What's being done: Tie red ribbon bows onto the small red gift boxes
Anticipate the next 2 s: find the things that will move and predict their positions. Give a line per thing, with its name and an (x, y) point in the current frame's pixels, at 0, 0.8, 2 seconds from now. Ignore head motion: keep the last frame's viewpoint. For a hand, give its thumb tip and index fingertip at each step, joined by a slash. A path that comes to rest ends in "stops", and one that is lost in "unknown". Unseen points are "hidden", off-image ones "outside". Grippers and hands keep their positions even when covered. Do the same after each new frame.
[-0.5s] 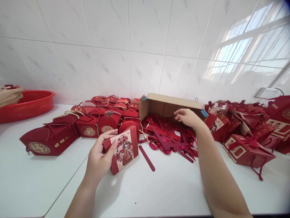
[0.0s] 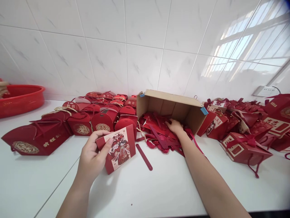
red gift box with wedding couple picture: (118, 149) (117, 149) (97, 156)
dark red ribbon strip with flower-shaped end: hidden (161, 125) (124, 178)
left hand: (115, 138)/(109, 135) (112, 138)/(108, 135) (129, 168)/(139, 164)
right hand: (166, 122)/(168, 121) (159, 117)/(157, 116) (148, 176)/(117, 192)

